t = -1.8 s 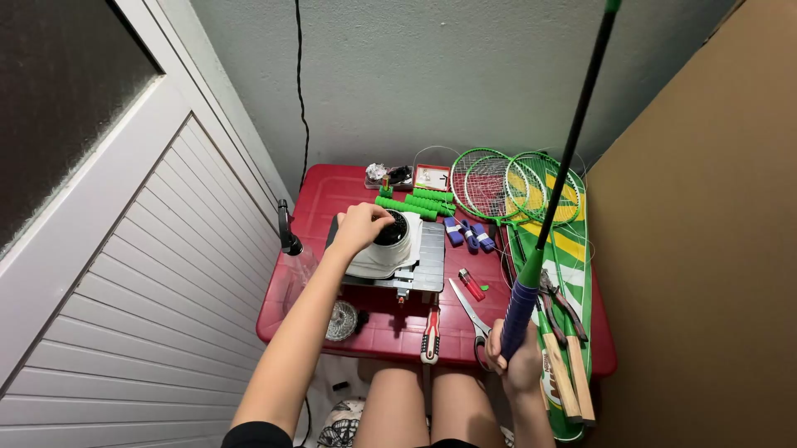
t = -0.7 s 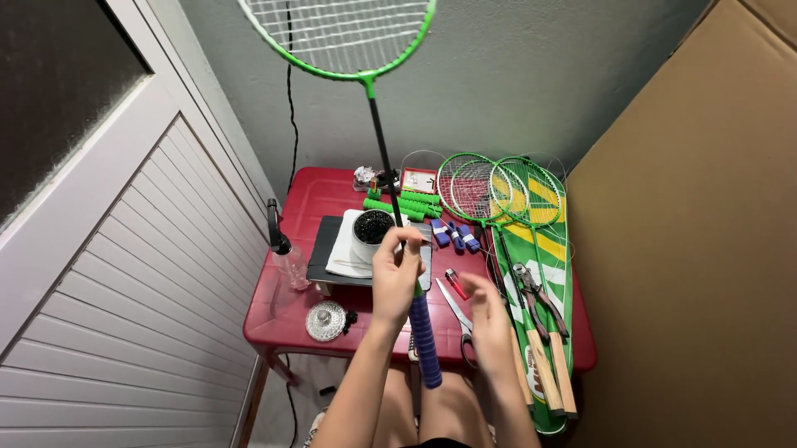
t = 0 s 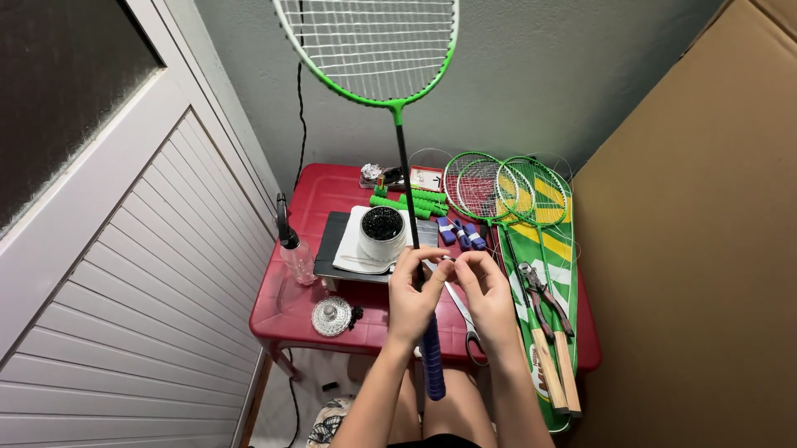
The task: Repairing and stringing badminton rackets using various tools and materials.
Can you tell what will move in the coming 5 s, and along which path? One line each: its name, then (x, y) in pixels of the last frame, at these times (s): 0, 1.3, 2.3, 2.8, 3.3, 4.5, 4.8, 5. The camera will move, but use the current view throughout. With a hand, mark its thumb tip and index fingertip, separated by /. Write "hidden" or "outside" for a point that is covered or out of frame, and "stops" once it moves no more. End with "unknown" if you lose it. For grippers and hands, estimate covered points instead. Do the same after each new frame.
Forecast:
green badminton racket with purple grip: (402, 147) (397, 169) (381, 165) (378, 146) (312, 61) (313, 57) (308, 66) (310, 73)
small black rubber band: (451, 259) (463, 275) (461, 289) (459, 273) (490, 330) (457, 327) stops
left hand: (450, 264)/(445, 255) (454, 291)/(450, 286) (446, 284)/(447, 277) (450, 279)/(445, 254) (389, 165)/(398, 154) (380, 142)/(393, 130) stops
right hand: (461, 265)/(454, 264) (471, 281)/(468, 282) (493, 315)/(476, 314) (493, 290)/(485, 279) (506, 369)/(481, 349) (471, 373)/(441, 346) stops

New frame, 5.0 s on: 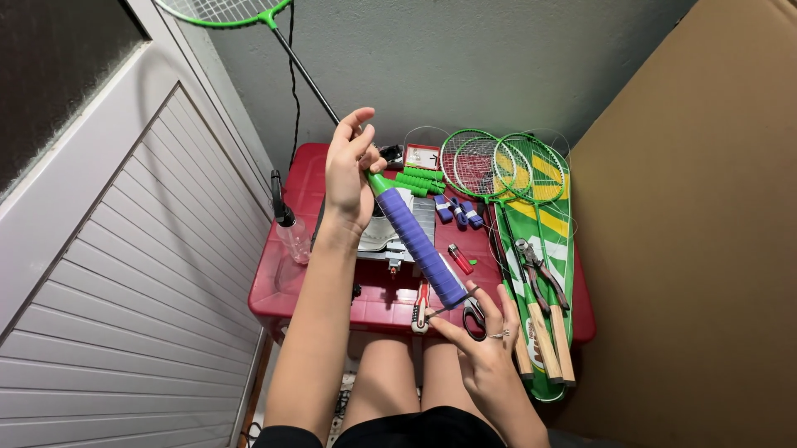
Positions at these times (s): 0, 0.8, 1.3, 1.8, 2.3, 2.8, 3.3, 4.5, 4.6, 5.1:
green badminton racket with purple grip: (288, 50) (285, 55) (287, 56) (274, 53) (273, 56) (276, 62) (279, 74) (288, 82) stops
left hand: (364, 127)/(372, 111) (358, 128)/(365, 114) (357, 128)/(365, 117) (352, 126)/(363, 123) (348, 128)/(358, 124) (347, 129)/(356, 127) (349, 136)/(355, 131) (350, 143)/(356, 141) stops
right hand: (465, 348)/(433, 323) (458, 346)/(440, 316) (456, 338)/(443, 317) (453, 331)/(446, 306) (458, 328)/(444, 307) (457, 322)/(447, 307) (455, 312)/(448, 306) (455, 327)/(442, 314) (457, 328)/(443, 314) (444, 332)/(452, 304)

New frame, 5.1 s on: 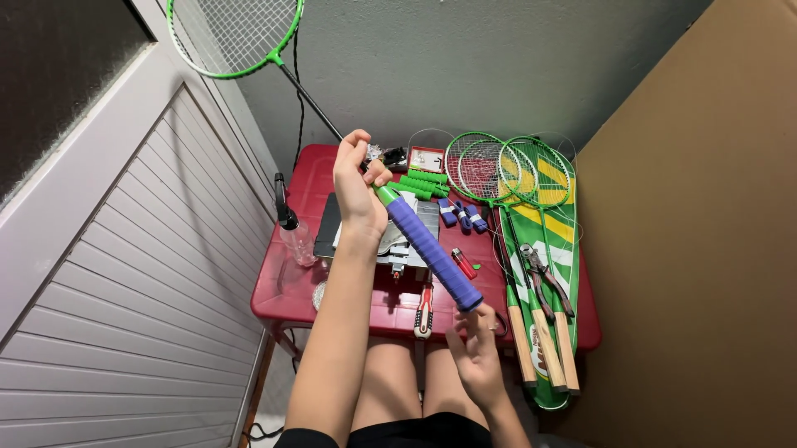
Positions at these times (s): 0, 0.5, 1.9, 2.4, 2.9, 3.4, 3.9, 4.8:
green badminton racket with purple grip: (295, 82) (307, 61) (425, 110) (421, 136) (245, 145) (176, 162) (205, 159) (234, 153)
round cut-glass lid: hidden hidden (331, 300) (331, 300) (331, 300) (311, 284) (375, 199) (379, 194)
left hand: (358, 142)/(366, 138) (373, 139)/(381, 139) (439, 227)/(414, 190) (452, 305)/(452, 309) (312, 296)/(316, 312) (279, 308)/(285, 329) (298, 304)/(302, 323) (311, 302)/(314, 320)
right hand: (449, 334)/(458, 306) (476, 326)/(464, 311) (452, 318)/(438, 325) (440, 338)/(428, 327) (369, 306)/(366, 296) (314, 284)/(321, 271) (381, 196)/(382, 185) (380, 189)/(391, 178)

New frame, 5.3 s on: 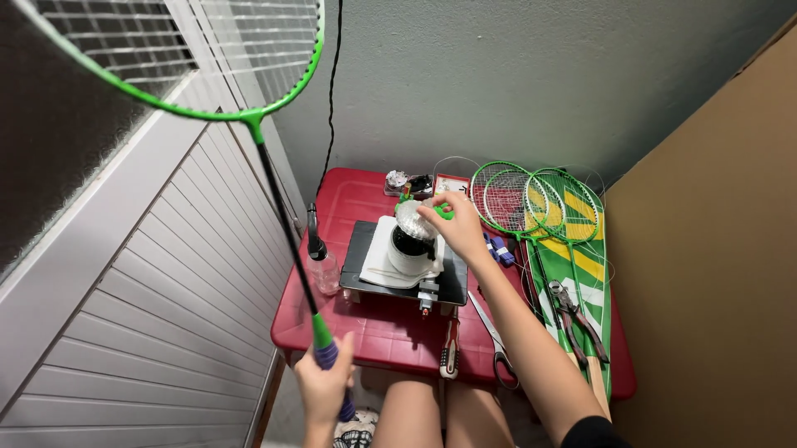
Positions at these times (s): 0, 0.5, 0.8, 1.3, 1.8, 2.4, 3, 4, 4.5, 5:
green badminton racket with purple grip: (270, 174) (340, 139) (320, 200) (326, 206) (311, 208) (289, 213) (288, 215) hidden hidden (240, 293)
round cut-glass lid: (415, 220) (412, 257) (412, 233) (409, 237) (409, 238) (408, 237) (415, 233) (373, 180) (367, 181) (366, 187)
round glass jar of black bands: (410, 250) (410, 250) (410, 250) (410, 250) (410, 250) (405, 251) (412, 248) (368, 198) stops
left hand: (349, 339)/(347, 354) (404, 302)/(399, 306) (380, 329)/(370, 316) (375, 324)/(363, 327) (372, 326)/(361, 330) (364, 327)/(354, 340) (362, 328)/(352, 340) unknown
right hand: (419, 212)/(431, 206) (410, 251)/(434, 248) (408, 229)/(423, 222) (405, 236)/(420, 227) (405, 237)/(420, 227) (395, 264)/(413, 207) (400, 258)/(427, 204) (362, 196)/(389, 167) (358, 203)/(379, 166) (357, 215)/(377, 168)

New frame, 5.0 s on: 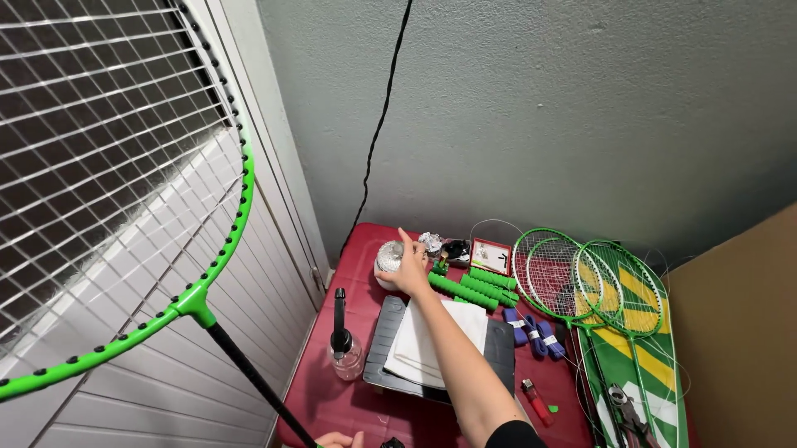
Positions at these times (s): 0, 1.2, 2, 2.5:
green badminton racket with purple grip: (239, 356) (392, 225) (561, 339) (512, 266)
round cut-glass lid: (392, 256) (379, 265) stops
folded white cloth: (428, 343) (460, 324) (555, 383) (513, 396)
left hand: (361, 427)/outside outside outside outside
right hand: (377, 276)/(403, 227) (464, 309)/(469, 296) (590, 335)/(561, 317) (501, 424)/(494, 405)

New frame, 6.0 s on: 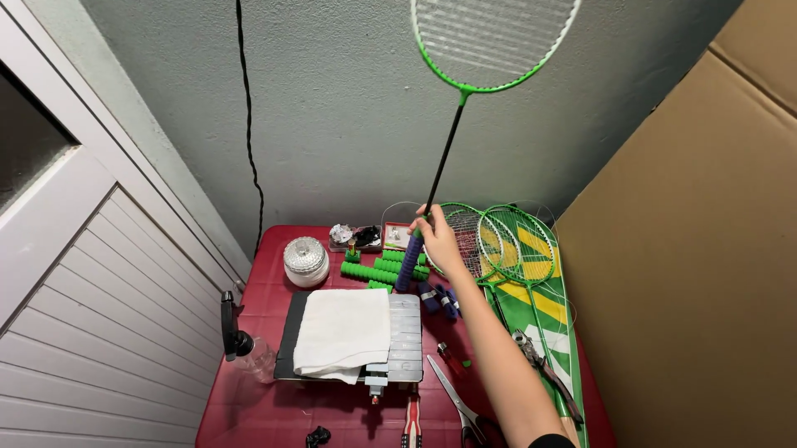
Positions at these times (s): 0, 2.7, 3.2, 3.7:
green badminton racket with purple grip: (455, 126) (421, 126) stops
right hand: (420, 218)/(419, 214) (535, 356)/(544, 352) (528, 356)/(535, 358) (529, 347)/(533, 357)

